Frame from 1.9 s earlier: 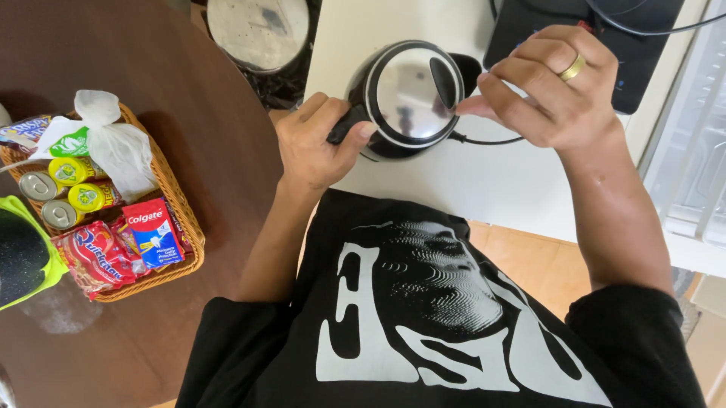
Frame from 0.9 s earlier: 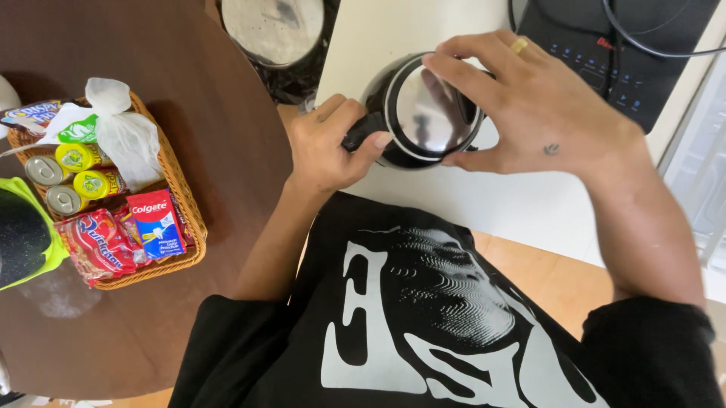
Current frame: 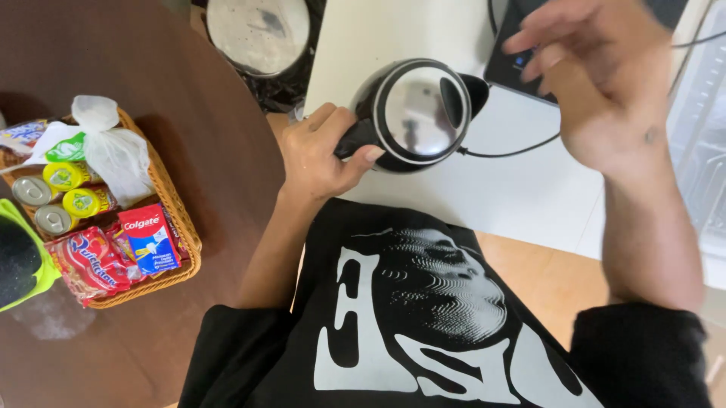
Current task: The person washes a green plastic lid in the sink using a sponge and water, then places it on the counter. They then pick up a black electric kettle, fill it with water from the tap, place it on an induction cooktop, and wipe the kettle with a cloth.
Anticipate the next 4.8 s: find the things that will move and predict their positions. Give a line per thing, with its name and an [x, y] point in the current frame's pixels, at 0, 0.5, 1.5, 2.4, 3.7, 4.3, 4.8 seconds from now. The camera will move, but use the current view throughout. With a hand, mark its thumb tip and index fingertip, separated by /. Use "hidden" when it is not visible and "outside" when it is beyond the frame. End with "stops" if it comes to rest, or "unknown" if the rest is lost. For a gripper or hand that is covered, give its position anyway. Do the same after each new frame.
black electric kettle with steel lid: [413, 116] [422, 111] [455, 118] [459, 109] [515, 275] [683, 405] outside
black power plug with cord: [464, 151] [464, 151] [457, 139] [439, 143] hidden [437, 139] [437, 139]
left hand: [388, 146]/[353, 130] [387, 139]/[357, 127] [436, 158]/[479, 90] [431, 159]/[485, 131] [431, 319]/[422, 289] outside/[622, 397] outside
right hand: [564, 67]/[541, 37] [522, 117]/[504, 75] [475, 156]/[478, 142] [460, 149]/[458, 136] [504, 302]/[509, 296] outside/[658, 405] outside

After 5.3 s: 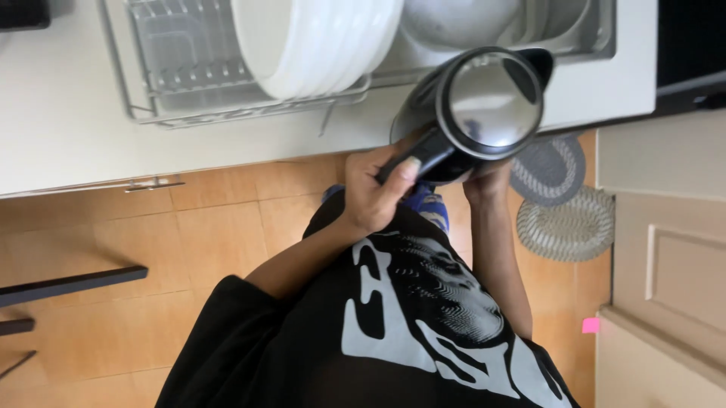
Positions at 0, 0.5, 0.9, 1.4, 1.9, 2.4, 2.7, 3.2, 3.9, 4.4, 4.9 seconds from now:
black electric kettle with steel lid: [471, 117] [538, 16] outside outside outside outside outside outside outside outside outside
left hand: [411, 166]/[408, 183] [479, 50]/[485, 92] outside/[485, 32] outside outside outside outside outside outside outside outside
right hand: [498, 132]/[484, 118] outside outside outside outside outside outside outside outside stops

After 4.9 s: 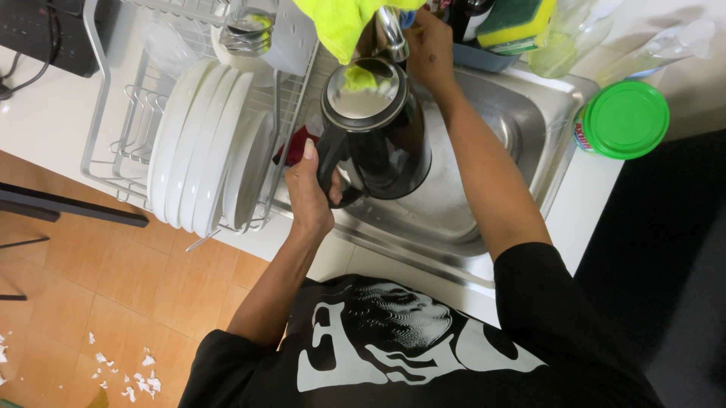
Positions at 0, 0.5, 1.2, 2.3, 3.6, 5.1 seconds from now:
black electric kettle with steel lid: [374, 129] [377, 132] [374, 135] [377, 134] [375, 134] [174, 323]
left hand: [306, 145]/[332, 178] [307, 145]/[333, 179] [308, 143]/[333, 181] [314, 142]/[337, 176] [312, 141]/[335, 176] [111, 381]/[175, 368]
right hand: [403, 23]/[403, 18] [403, 22]/[406, 22] [405, 24]/[404, 20] [404, 28]/[408, 25] [402, 26]/[409, 21] [181, 400]/[221, 273]

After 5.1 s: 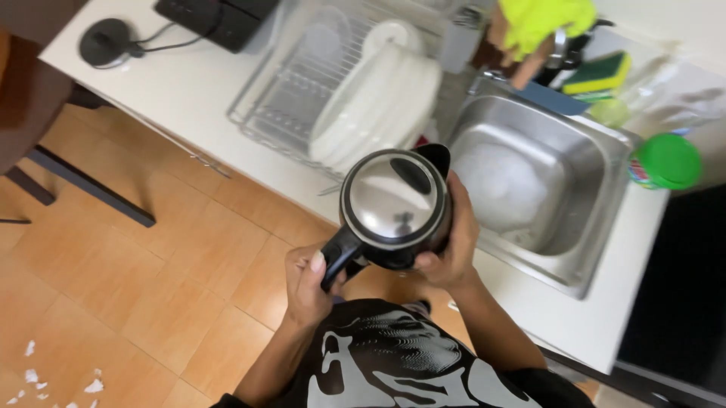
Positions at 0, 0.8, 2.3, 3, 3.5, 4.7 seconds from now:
black electric kettle with steel lid: [395, 209] [110, 148] outside outside outside [97, 14]
black power plug with cord: [135, 49] [135, 49] [134, 48] [146, 44] [143, 47] [119, 24]
left hand: [317, 257]/[339, 277] [12, 197]/[71, 219] outside outside outside [45, 38]/[58, 40]
right hand: [422, 258]/[449, 171] [145, 177]/[163, 116] [128, 52]/[129, 40] [138, 44]/[141, 38] [136, 47]/[138, 41] [110, 24]/[113, 18]

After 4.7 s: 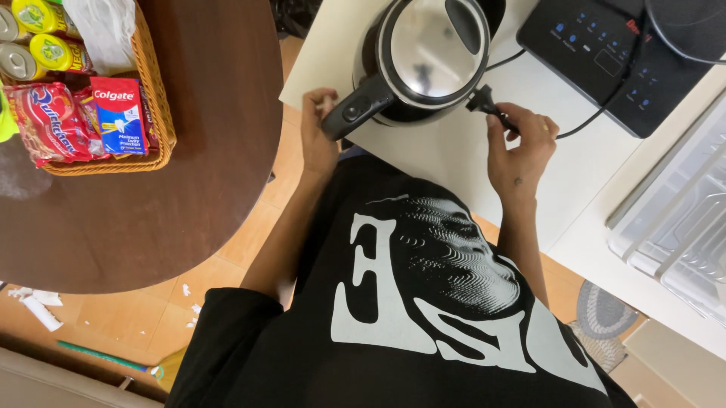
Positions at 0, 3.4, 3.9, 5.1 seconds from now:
black electric kettle with steel lid: [425, 62] [425, 50] [419, 57] outside
left hand: [330, 103]/[335, 95] [311, 110]/[324, 82] [314, 109]/[335, 117] outside
right hand: [490, 119]/[500, 110] outside [480, 95]/[470, 31] [519, 26]/outside

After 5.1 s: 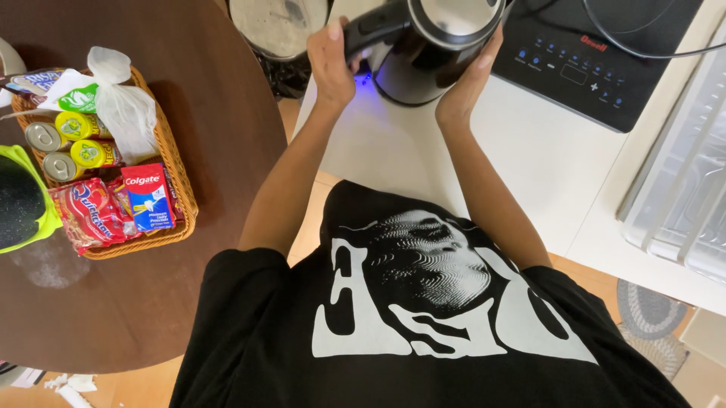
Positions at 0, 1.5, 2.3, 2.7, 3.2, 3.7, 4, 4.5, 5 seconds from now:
left hand: [332, 24]/[357, 45] [368, 92]/[356, 46] [404, 110]/[399, 72] [407, 118]/[398, 80] [512, 168]/[515, 140] outside outside outside outside
right hand: [487, 61]/[495, 11] [434, 96]/[468, 65] [409, 97]/[465, 61] [422, 105]/[461, 74] [518, 162]/[520, 137] outside outside outside outside

